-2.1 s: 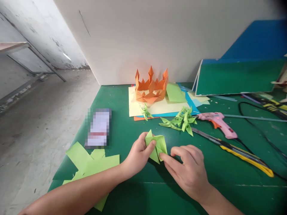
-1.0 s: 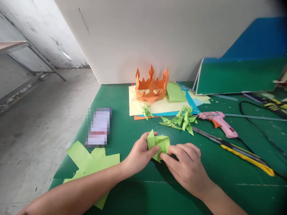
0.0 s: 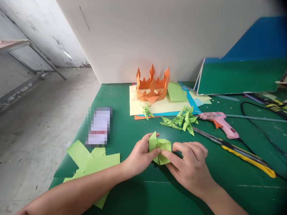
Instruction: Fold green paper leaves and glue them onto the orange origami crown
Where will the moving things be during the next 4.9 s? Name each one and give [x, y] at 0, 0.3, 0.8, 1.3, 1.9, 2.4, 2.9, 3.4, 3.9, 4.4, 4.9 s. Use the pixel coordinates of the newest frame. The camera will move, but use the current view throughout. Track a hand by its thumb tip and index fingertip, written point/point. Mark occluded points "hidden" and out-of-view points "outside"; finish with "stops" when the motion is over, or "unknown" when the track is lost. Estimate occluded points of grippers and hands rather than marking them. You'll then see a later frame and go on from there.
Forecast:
folded light green origami paper: [159, 148] [160, 148] [158, 144] [159, 147] [164, 153] [167, 150] [166, 149] [166, 148] [164, 148] stops
left hand: [162, 148]/[159, 135] [164, 146]/[160, 135] [162, 142]/[159, 135] [164, 149]/[159, 143] [164, 147]/[158, 148] [164, 145]/[157, 144] [160, 145]/[161, 146] [155, 158]/[163, 158] [146, 166]/[159, 155] [150, 162]/[161, 155] [150, 160]/[160, 155]
right hand: [167, 155]/[163, 153] [168, 155]/[164, 158] [172, 155]/[170, 146] [166, 153]/[167, 156] [170, 149]/[174, 156] [171, 149]/[172, 152] [173, 148]/[169, 147] [180, 149]/[168, 149] [180, 145]/[185, 149] [162, 162]/[158, 142] [163, 162]/[160, 140]

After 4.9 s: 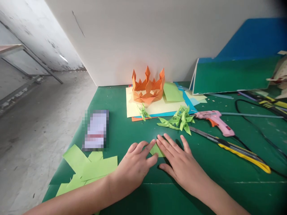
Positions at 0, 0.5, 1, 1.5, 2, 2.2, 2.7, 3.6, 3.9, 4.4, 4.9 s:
left hand: [147, 163]/[156, 157] [157, 165]/[157, 158] [158, 157]/[156, 158] [157, 154]/[154, 157] [154, 151]/[152, 155] [153, 151]/[151, 155] [152, 150]/[155, 152] [156, 157]/[152, 159] [155, 151]/[155, 147] [153, 149]/[156, 149] [150, 149]/[158, 149]
right hand: [160, 164]/[156, 142] [165, 157]/[160, 148] [166, 157]/[161, 157] [166, 149]/[166, 154] [165, 149]/[169, 153] [165, 149]/[169, 154] [165, 149]/[168, 153] [167, 148]/[162, 141] [163, 148]/[162, 143] [166, 144]/[163, 143] [163, 149]/[160, 142]

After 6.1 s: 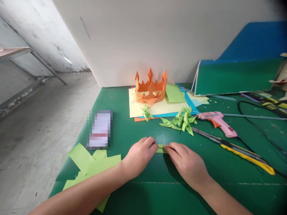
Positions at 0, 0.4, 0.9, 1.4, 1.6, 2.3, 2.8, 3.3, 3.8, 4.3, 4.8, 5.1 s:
folded light green origami paper: [161, 149] [161, 149] [161, 149] [161, 148] [161, 148] [162, 148] [161, 149] [163, 150] [168, 145] [171, 137] [171, 141] [170, 142]
left hand: [155, 148]/[155, 151] [154, 149]/[155, 152] [152, 152]/[154, 154] [156, 153]/[158, 154] [157, 153]/[161, 154] [157, 155]/[157, 156] [159, 154]/[159, 156] [162, 159]/[159, 152] [162, 145]/[163, 149] [172, 136]/[168, 140] [171, 138]/[167, 146] [171, 138]/[167, 145]
right hand: [171, 151]/[164, 146] [171, 151]/[165, 147] [173, 151]/[165, 148] [173, 151]/[165, 150] [174, 151]/[166, 150] [177, 151]/[168, 150] [169, 154]/[158, 148] [168, 155]/[164, 150] [174, 148]/[166, 141] [174, 140]/[171, 124] [173, 142]/[169, 131] [174, 141]/[168, 133]

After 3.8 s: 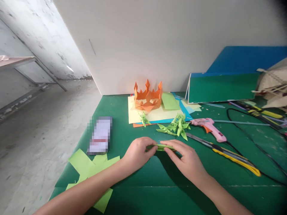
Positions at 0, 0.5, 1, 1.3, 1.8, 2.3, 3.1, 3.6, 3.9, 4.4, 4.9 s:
folded light green origami paper: [162, 148] [164, 140] [165, 143] [164, 144] [162, 146] [161, 147] [159, 142] [159, 143] [159, 143] stops
left hand: [157, 147]/[158, 150] [165, 139]/[162, 143] [164, 141]/[162, 148] [164, 141]/[161, 147] [163, 140]/[160, 146] [163, 142]/[158, 149] [160, 140]/[158, 144] [162, 140]/[159, 144] [161, 140]/[160, 141] [160, 140]/[160, 140] [160, 140]/[160, 138]
right hand: [166, 149]/[160, 144] [167, 142]/[165, 130] [166, 144]/[163, 135] [167, 144]/[162, 137] [165, 144]/[163, 142] [163, 145]/[162, 145] [165, 143]/[167, 141] [165, 146]/[162, 146] [164, 147]/[162, 146] [163, 147]/[162, 144] [162, 148]/[160, 143]

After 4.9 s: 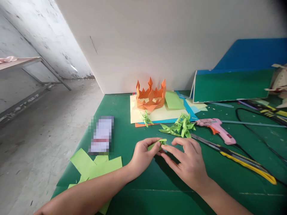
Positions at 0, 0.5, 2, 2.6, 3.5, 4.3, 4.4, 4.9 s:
folded light green origami paper: [161, 144] [162, 145] [162, 149] [163, 148] [163, 151] [163, 149] stops
left hand: [163, 143]/[164, 140] [163, 141]/[162, 140] [163, 148]/[165, 144] [164, 149]/[166, 143] [164, 152]/[162, 148] [166, 150]/[163, 146] [164, 151]/[163, 147] [165, 146]/[156, 135]
right hand: [166, 152]/[164, 147] [167, 153]/[166, 142] [164, 152]/[165, 150] [167, 149]/[169, 153] [166, 154]/[162, 149] [170, 149]/[171, 149] [168, 147]/[168, 150] [165, 149]/[169, 154]

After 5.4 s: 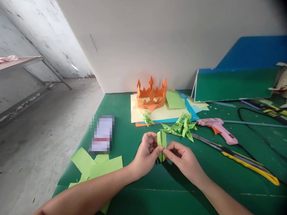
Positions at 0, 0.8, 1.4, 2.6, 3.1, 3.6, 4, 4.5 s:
left hand: [165, 146]/[157, 139] [166, 147]/[162, 144] [164, 143]/[160, 149] [166, 145]/[162, 152] [165, 144]/[161, 147] [165, 143]/[163, 145] [165, 143]/[164, 142] [165, 145]/[166, 143]
right hand: [163, 150]/[168, 157] [171, 145]/[172, 144] [168, 148]/[167, 145] [166, 148]/[166, 148] [169, 146]/[170, 140] [169, 149]/[167, 151] [169, 152]/[165, 152] [167, 152]/[168, 146]

